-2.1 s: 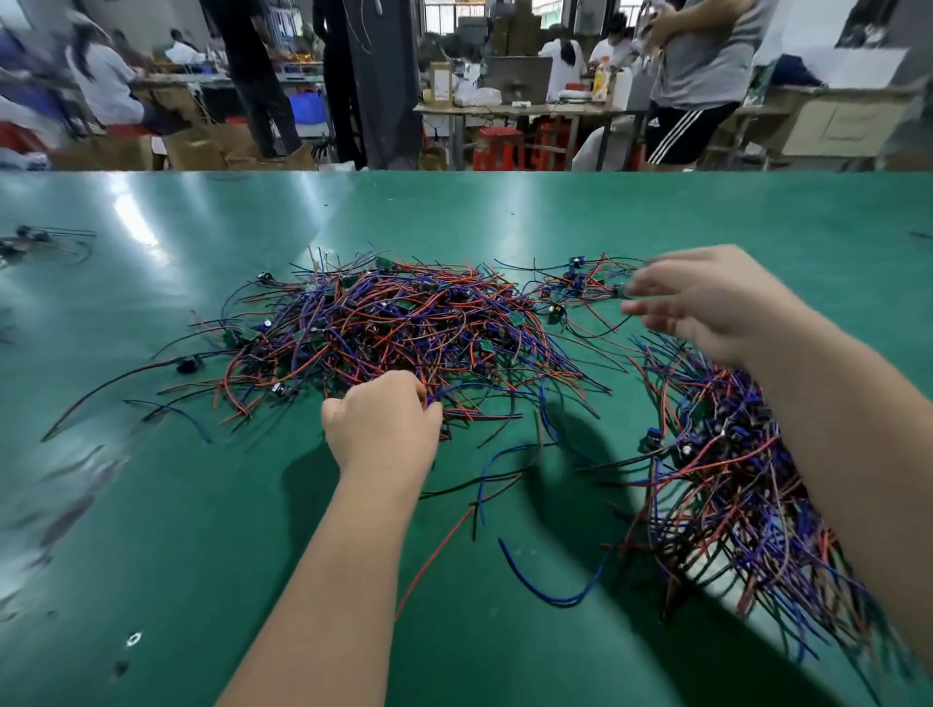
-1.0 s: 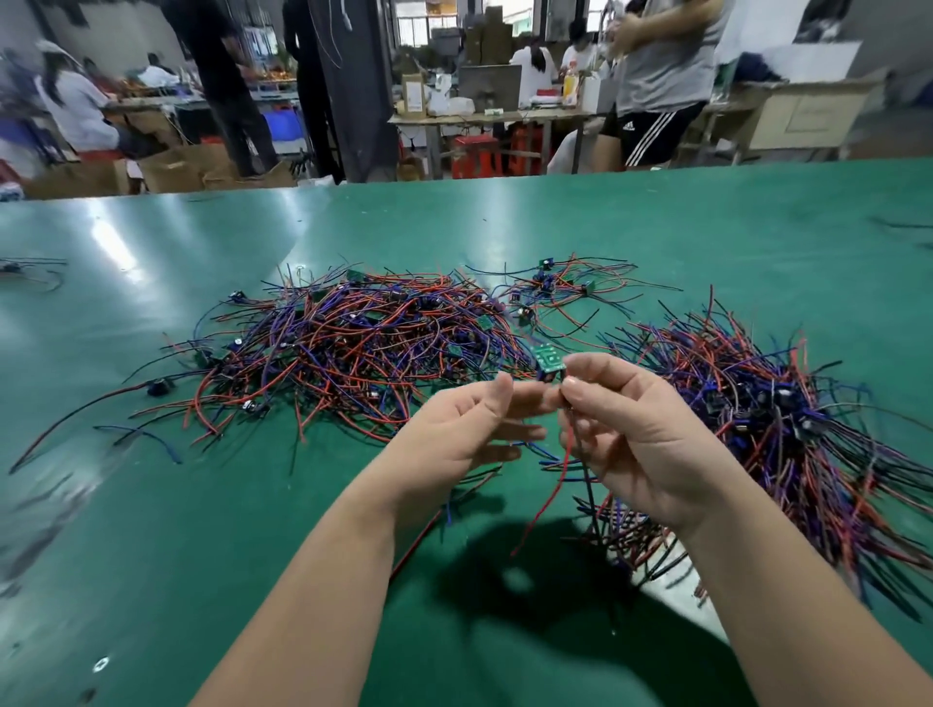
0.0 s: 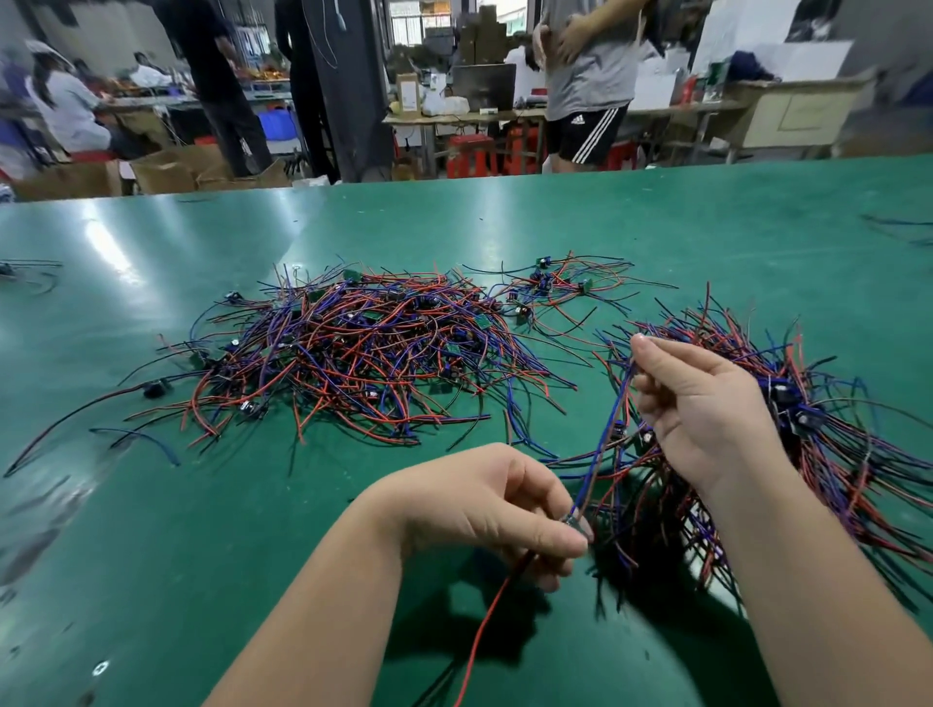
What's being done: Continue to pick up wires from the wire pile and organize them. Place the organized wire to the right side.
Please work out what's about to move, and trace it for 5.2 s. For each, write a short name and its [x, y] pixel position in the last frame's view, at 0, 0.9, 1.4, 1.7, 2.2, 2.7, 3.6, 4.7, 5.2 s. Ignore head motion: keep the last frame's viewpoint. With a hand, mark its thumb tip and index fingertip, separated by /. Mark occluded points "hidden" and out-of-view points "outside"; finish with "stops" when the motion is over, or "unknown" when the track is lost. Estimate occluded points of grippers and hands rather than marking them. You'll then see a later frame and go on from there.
small circuit board with red, blue and black wires: [576, 525] [566, 409] [574, 529] [544, 503] [620, 376] hidden hidden hidden hidden
small circuit board with red, blue and black wires: hidden hidden hidden hidden hidden hidden [570, 392] [563, 415] [552, 425]
left hand: [583, 543]/[590, 531] [557, 432]/[555, 410] [589, 526]/[576, 505] [575, 490]/[560, 488] [464, 385]/[457, 401] [432, 407]/[426, 418] [506, 348]/[500, 379] [561, 389]/[575, 332] [561, 438]/[558, 431]
right hand: [628, 343]/[631, 347] [563, 381]/[552, 385] [594, 368]/[602, 369] [647, 333]/[635, 336] [600, 386]/[603, 353] [621, 382]/[610, 356] [607, 348]/[582, 350] [536, 417]/[528, 429] [544, 411]/[548, 417]

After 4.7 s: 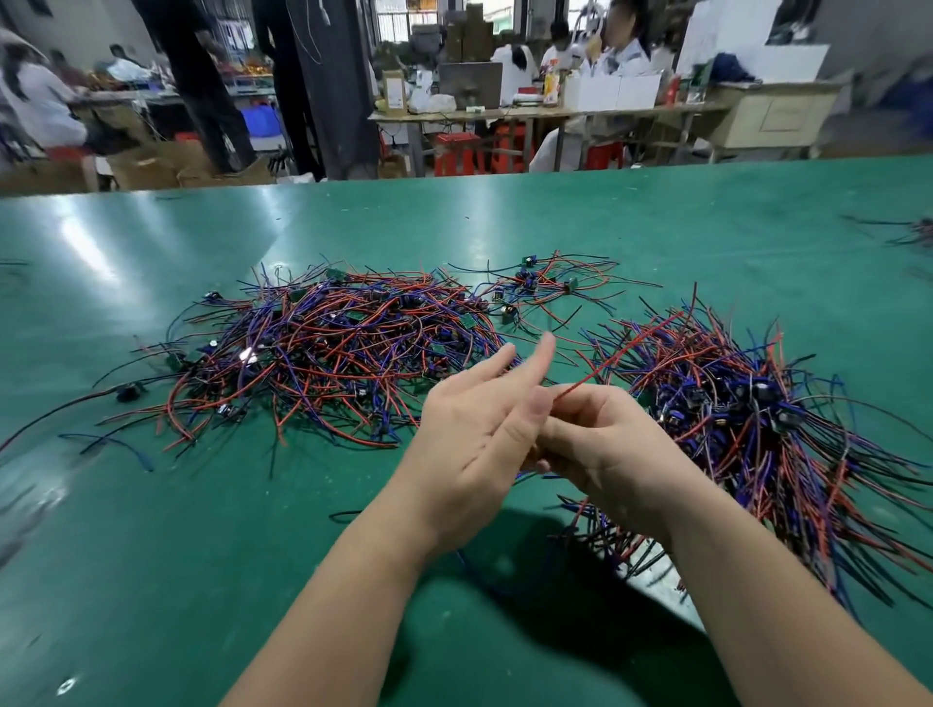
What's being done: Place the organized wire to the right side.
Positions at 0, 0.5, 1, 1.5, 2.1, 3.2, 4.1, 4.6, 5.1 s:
small circuit board with red, blue and black wires: [545, 415] [535, 425] [560, 541] [482, 366] [555, 434] [636, 409] hidden hidden hidden
small circuit board with red, blue and black wires: hidden hidden hidden hidden hidden hidden [537, 434] [569, 310] [486, 352]
left hand: [543, 389]/[557, 331] [544, 438]/[541, 431] [568, 552]/[581, 530] [515, 380]/[487, 365] [570, 422]/[561, 435] [329, 404]/[342, 392] [545, 484]/[533, 464] [526, 431]/[509, 419] [482, 355]/[512, 356]
right hand: [518, 418]/[511, 430] [528, 411]/[531, 417] [605, 359]/[607, 360] [524, 425]/[507, 403] [536, 398]/[546, 413] [630, 400]/[666, 341] [542, 375]/[511, 384] [608, 362]/[607, 335] [542, 429]/[500, 429]

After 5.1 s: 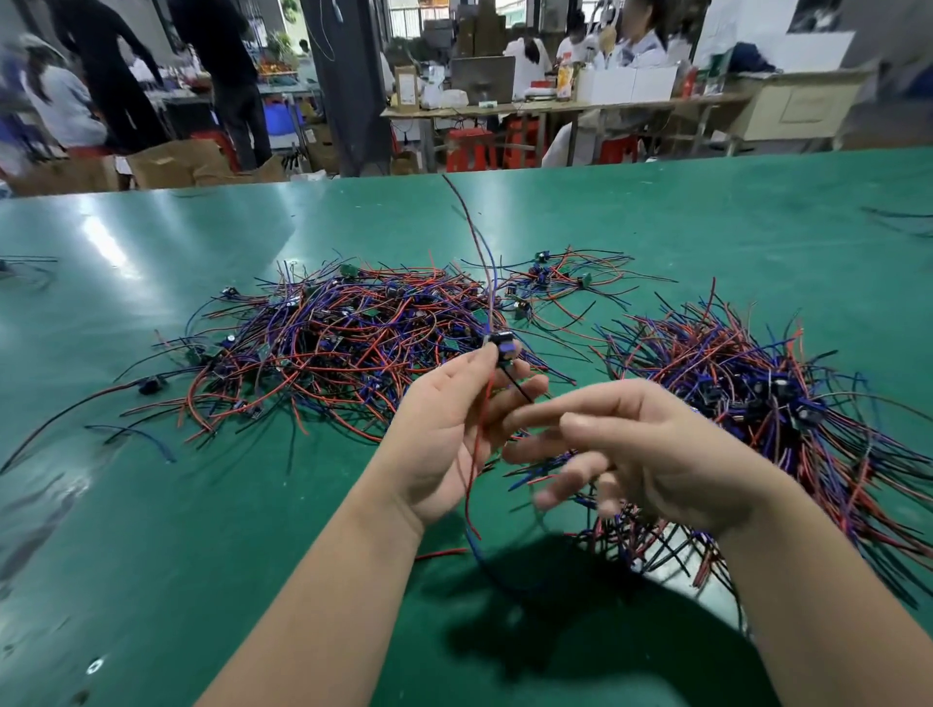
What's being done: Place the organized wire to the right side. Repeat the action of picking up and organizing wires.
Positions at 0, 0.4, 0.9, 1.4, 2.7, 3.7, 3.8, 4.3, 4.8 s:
small circuit board with red, blue and black wires: [501, 347] [573, 410] [593, 505] [591, 518] [580, 519] [697, 326] [709, 356] hidden hidden
small circuit board with red, blue and black wires: hidden hidden hidden hidden hidden hidden [536, 458] [525, 369] [481, 333]
left hand: [498, 350]/[528, 351] [567, 406]/[592, 427] [606, 521]/[586, 520] [609, 533]/[646, 510] [595, 505]/[603, 501] [555, 423]/[554, 394] [563, 451]/[553, 432] [540, 381]/[506, 330] [465, 338]/[480, 300]
right hand: [559, 423]/[516, 423] [580, 382]/[551, 389] [648, 344]/[644, 342] [668, 318]/[632, 339] [621, 353]/[611, 360] [677, 332]/[683, 312] [696, 362]/[705, 333] [615, 368]/[599, 363] [592, 369]/[575, 376]

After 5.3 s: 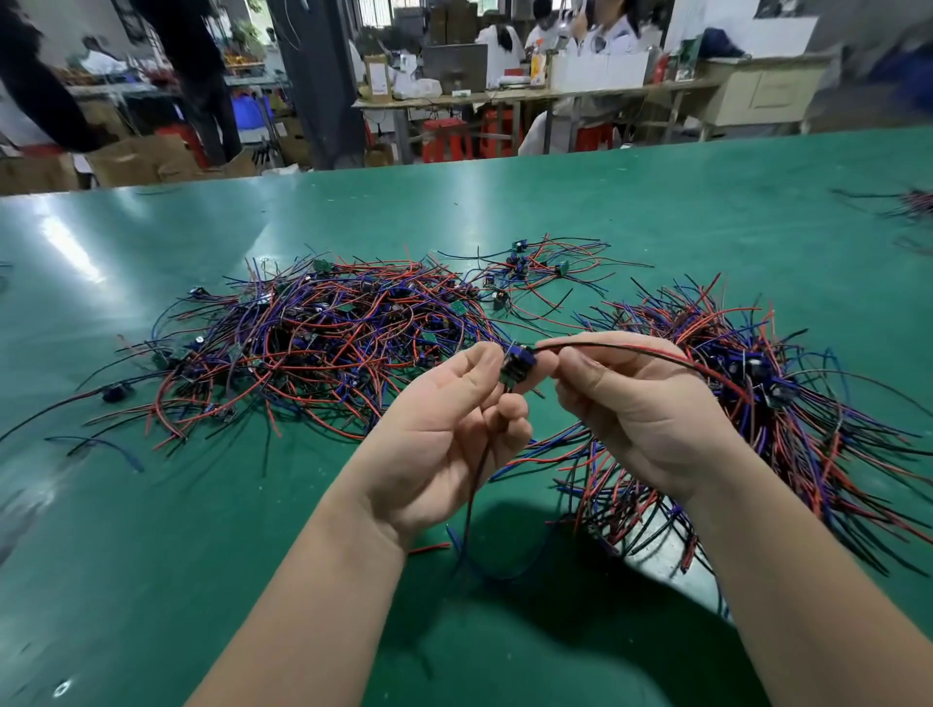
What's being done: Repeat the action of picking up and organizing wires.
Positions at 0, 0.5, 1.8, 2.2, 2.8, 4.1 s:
small circuit board with red, blue and black wires: [518, 363] [539, 383] [520, 367] [579, 373] [597, 502] hidden
left hand: [505, 354]/[517, 353] [549, 396]/[546, 416] [564, 393]/[511, 401] [538, 367]/[560, 399] [602, 525]/[591, 527] [340, 374]/[339, 410]
right hand: [566, 365]/[537, 347] [549, 362]/[549, 364] [542, 366]/[528, 360] [581, 345]/[562, 339] [623, 312]/[619, 324] [649, 330]/[643, 286]

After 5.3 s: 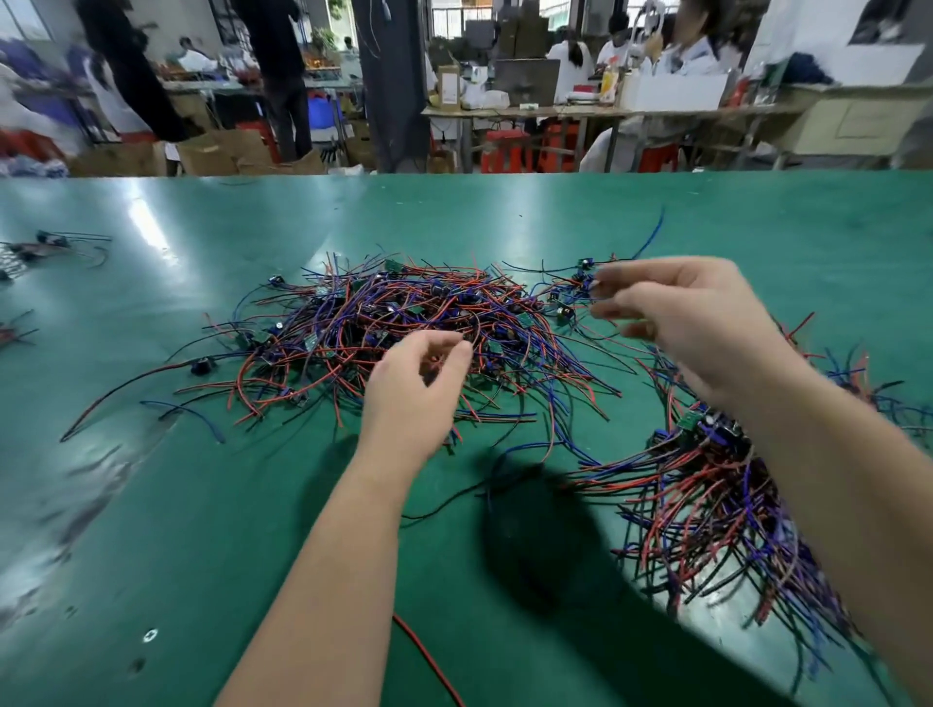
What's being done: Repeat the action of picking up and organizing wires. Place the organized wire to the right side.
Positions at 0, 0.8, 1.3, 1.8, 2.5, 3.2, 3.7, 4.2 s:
small circuit board with red, blue and black wires: hidden [377, 268] [602, 377] [599, 404] [613, 460] [642, 489] [654, 535] [640, 401]
left hand: [465, 344]/[465, 344] [368, 318]/[367, 290] [587, 474]/[622, 461] [597, 407]/[589, 404] [632, 440]/[587, 357] [663, 517]/[638, 487] [676, 525]/[686, 500] [656, 413]/[605, 416]
right hand: [614, 303]/[590, 275] [614, 416]/[596, 392] [625, 401]/[597, 357] [613, 416]/[605, 397] [614, 421]/[601, 425] [716, 350]/[730, 343] [776, 338]/[765, 340] [654, 402]/[648, 395]

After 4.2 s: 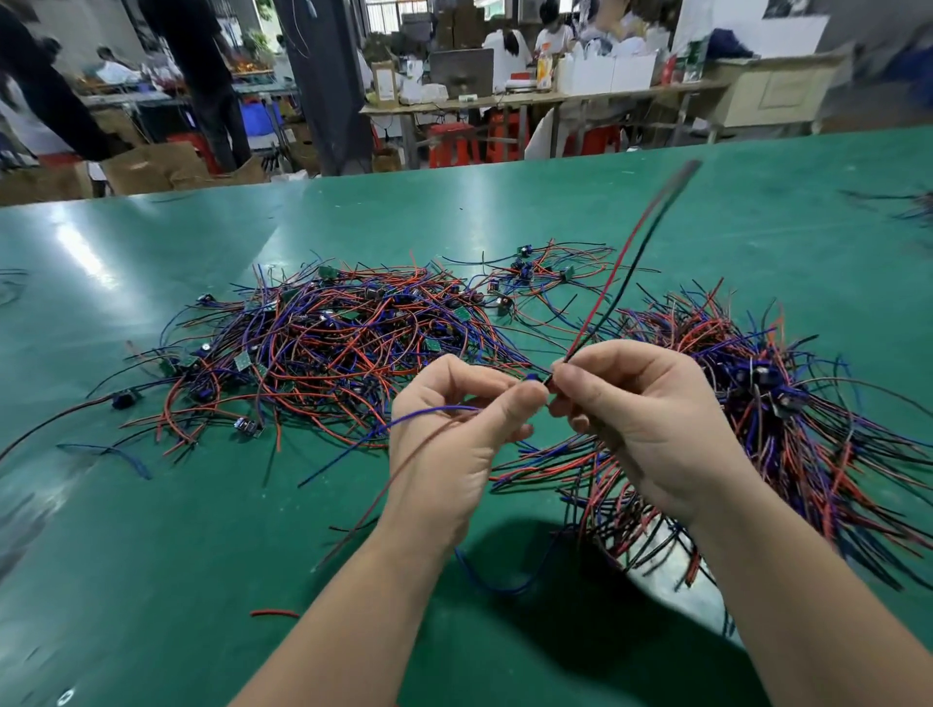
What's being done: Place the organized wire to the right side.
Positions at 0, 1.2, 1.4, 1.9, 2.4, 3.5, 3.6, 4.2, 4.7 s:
small circuit board with red, blue and black wires: [545, 385] [575, 602] [567, 509] [542, 400] [721, 327] hidden hidden hidden hidden
small circuit board with red, blue and black wires: hidden hidden hidden hidden hidden [356, 294] [400, 243] [577, 365] [515, 407]
left hand: [561, 395]/[514, 403] [580, 621]/[580, 590] [576, 544]/[576, 517] [544, 420]/[554, 417] [384, 401]/[351, 357] [372, 319]/[381, 325] [441, 337]/[445, 344] [522, 379]/[558, 407] [528, 395]/[539, 408]
right hand: [557, 384]/[553, 378] [692, 291]/[706, 297] [832, 299]/[805, 288] [546, 410]/[522, 382] [723, 305]/[721, 294] [645, 344]/[630, 334] [616, 342]/[597, 332] [551, 389]/[531, 411] [574, 346]/[533, 405]

